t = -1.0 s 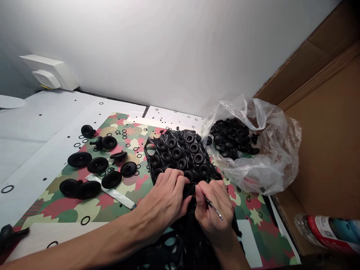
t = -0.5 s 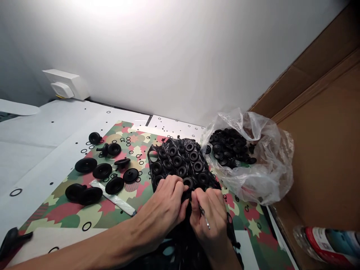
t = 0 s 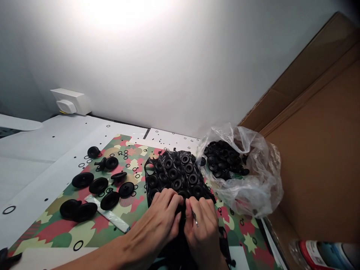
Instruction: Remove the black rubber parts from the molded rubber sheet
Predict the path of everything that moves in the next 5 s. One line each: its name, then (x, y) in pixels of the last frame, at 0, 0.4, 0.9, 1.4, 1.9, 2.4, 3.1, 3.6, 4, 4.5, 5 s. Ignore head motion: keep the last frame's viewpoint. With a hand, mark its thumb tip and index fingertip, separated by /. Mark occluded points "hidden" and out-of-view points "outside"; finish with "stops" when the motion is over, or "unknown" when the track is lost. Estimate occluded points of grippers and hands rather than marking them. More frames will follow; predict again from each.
blue-handled metal tweezers: (195, 219) (196, 211) (193, 209) (210, 208) (202, 205) (198, 206) (199, 205) (198, 206) (198, 206) (197, 207) (200, 211)
black molded rubber sheet: (180, 197) (181, 194) (177, 200) (176, 204) (175, 208) (179, 206) stops
black rubber stemmed disc: hidden hidden hidden (100, 223) (108, 216) (96, 222) stops
left hand: (173, 210)/(180, 212) (173, 215)/(180, 222) (135, 235)/(165, 236) (91, 224)/(93, 216) (115, 214)/(121, 207) (167, 219)/(174, 223) (164, 223)/(172, 221) (162, 223)/(174, 215) (164, 222)/(176, 213) (163, 225)/(173, 221) (157, 228)/(174, 223)
right hand: (189, 205)/(184, 205) (191, 201)/(185, 207) (188, 201)/(182, 208) (200, 200)/(195, 208) (192, 202)/(192, 206) (189, 201)/(189, 208) (189, 202)/(189, 209) (188, 203)/(187, 212) (188, 205)/(187, 213) (187, 205)/(186, 215) (186, 211)/(184, 222)

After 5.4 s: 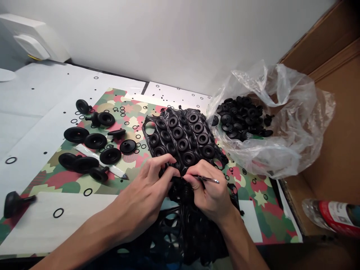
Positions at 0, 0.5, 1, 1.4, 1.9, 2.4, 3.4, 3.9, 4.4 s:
blue-handled metal tweezers: (202, 178) (209, 166) (211, 171) (202, 192) (206, 186) (206, 182) (214, 171) (204, 165) (214, 165)
black rubber stemmed disc: hidden hidden hidden hidden hidden hidden hidden (163, 186) (108, 175)
left hand: (161, 185)/(177, 180) (167, 179)/(179, 177) (160, 182)/(178, 178) (158, 183)/(174, 180) (160, 173)/(177, 169) (168, 183)/(180, 175) (173, 175)/(182, 176) (139, 199)/(166, 206) (88, 177)/(89, 173)
right hand: (186, 173)/(186, 185) (198, 162)/(195, 174) (194, 169)/(191, 177) (184, 179)/(181, 184) (191, 178)/(186, 185) (192, 175)/(187, 183) (200, 166)/(194, 175) (195, 162)/(189, 170) (199, 161)/(196, 173)

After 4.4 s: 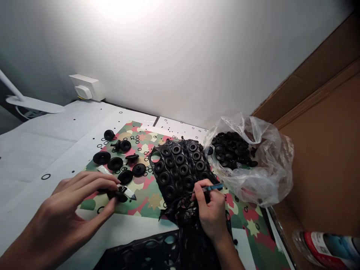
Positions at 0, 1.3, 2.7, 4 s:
blue-handled metal tweezers: (209, 188) (201, 230) (187, 227) (203, 221)
black rubber stemmed disc: (120, 195) (139, 170) stops
left hand: (110, 194)/(111, 190) (166, 200)/(174, 191) (164, 199)/(171, 204) unknown
right hand: (197, 184)/(194, 196) (182, 210)/(181, 220) (182, 210)/(174, 207) (190, 200)/(191, 211)

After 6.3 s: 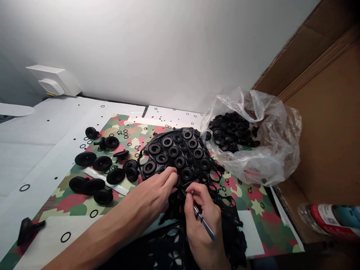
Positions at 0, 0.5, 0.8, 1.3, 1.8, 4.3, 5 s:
blue-handled metal tweezers: (200, 216) (200, 213) (201, 213) (206, 209) (203, 208) (224, 236) (223, 195)
right hand: (189, 195)/(184, 195) (193, 191)/(187, 189) (196, 190)/(189, 185) (196, 188)/(194, 190) (189, 187)/(188, 190) (222, 213)/(213, 227) (221, 184)/(219, 192)

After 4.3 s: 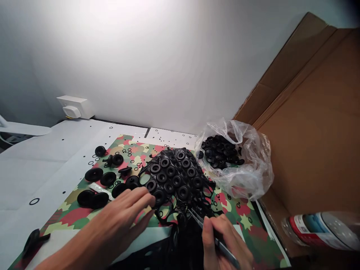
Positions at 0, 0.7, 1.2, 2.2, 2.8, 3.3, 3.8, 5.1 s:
blue-handled metal tweezers: (213, 236) (214, 208) (214, 208) (208, 214) (212, 215) (210, 218) (209, 221) (206, 218)
black molded rubber sheet: (180, 197) (180, 195) (181, 194) (179, 190) (178, 188) (178, 189) (177, 188) (178, 186)
left hand: (151, 208)/(155, 209) (182, 198)/(185, 192) (185, 196)/(188, 191) (183, 194)/(185, 196) (184, 193)/(187, 194) (185, 201)/(188, 193) (187, 197)/(188, 197) (183, 197)/(187, 198)
right hand: (210, 216)/(205, 232) (211, 196)/(211, 206) (207, 196)/(209, 205) (194, 197)/(194, 203) (199, 202)/(201, 204) (201, 203)/(202, 202) (200, 206)/(199, 204) (195, 202)/(197, 203)

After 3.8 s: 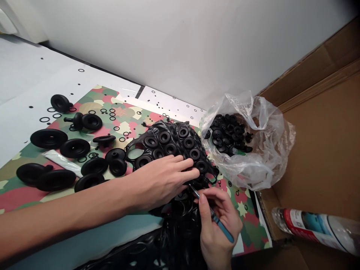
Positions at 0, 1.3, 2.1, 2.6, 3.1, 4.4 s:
blue-handled metal tweezers: (213, 215) (209, 212) (210, 211) (214, 210) (211, 208) (209, 211)
left hand: (187, 182)/(189, 183) (181, 181)/(187, 183) (185, 178)/(186, 182) (188, 177)/(184, 185) (183, 183)/(180, 186) (176, 177)/(184, 180)
right hand: (203, 195)/(202, 193) (198, 191)/(198, 191) (198, 189)/(202, 193) (200, 189)/(200, 191) (200, 189)/(202, 190) (199, 185)/(199, 191)

